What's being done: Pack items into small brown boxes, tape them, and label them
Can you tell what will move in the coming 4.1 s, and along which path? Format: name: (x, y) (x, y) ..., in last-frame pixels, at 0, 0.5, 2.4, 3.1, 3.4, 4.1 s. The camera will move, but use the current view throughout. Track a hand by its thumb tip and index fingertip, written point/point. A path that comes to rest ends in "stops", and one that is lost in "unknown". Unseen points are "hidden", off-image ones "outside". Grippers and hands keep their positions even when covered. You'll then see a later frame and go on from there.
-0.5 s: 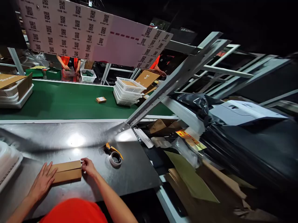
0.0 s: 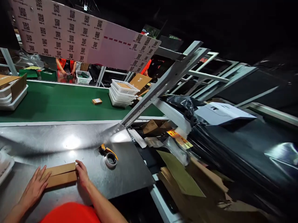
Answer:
long brown cardboard box: (61, 176) (69, 179) (55, 178) (58, 178) (61, 180) (65, 182)
yellow tape dispenser: (109, 157) (107, 162) (64, 178) (61, 180) (66, 181) (86, 184)
left hand: (46, 181)/(51, 173) (54, 180)/(62, 173) (45, 174)/(49, 176) (50, 168)/(47, 171) (50, 166)/(50, 169) (71, 200)/(72, 171)
right hand: (75, 164)/(75, 165) (111, 159)/(111, 157) (77, 184)/(65, 176) (73, 185)/(63, 176) (78, 189)/(69, 179) (98, 196)/(87, 185)

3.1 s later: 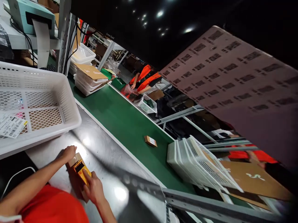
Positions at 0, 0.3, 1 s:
long brown cardboard box: (77, 165) (78, 169) (80, 174)
yellow tape dispenser: (82, 172) (85, 178) (97, 203)
left hand: (78, 151)/(74, 151) (79, 150)/(76, 151) (75, 194)/(89, 172)
right hand: (87, 187)/(83, 169) (88, 196)/(85, 177) outside/(97, 203)

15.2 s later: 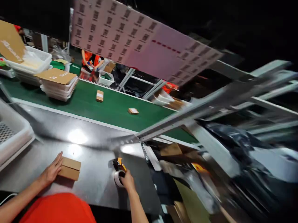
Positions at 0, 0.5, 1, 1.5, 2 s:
yellow tape dispenser: (96, 171) (63, 170) (67, 171) (66, 170) (63, 170)
short brown cardboard box: (69, 168) (63, 170) (64, 166) (65, 168) (63, 170)
left hand: (58, 166)/(64, 159) (62, 170)/(65, 158) (55, 162)/(60, 168) (62, 160)/(61, 165) (55, 160)/(55, 165)

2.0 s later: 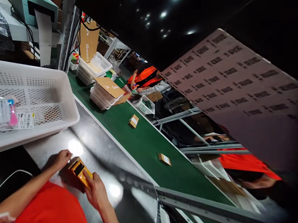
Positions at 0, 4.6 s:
yellow tape dispenser: (83, 173) (118, 195)
short brown cardboard box: (74, 167) (81, 165)
packet of pink and blue items: (7, 113) (76, 162)
right hand: (87, 188)/(83, 170) (80, 173)/(77, 167)

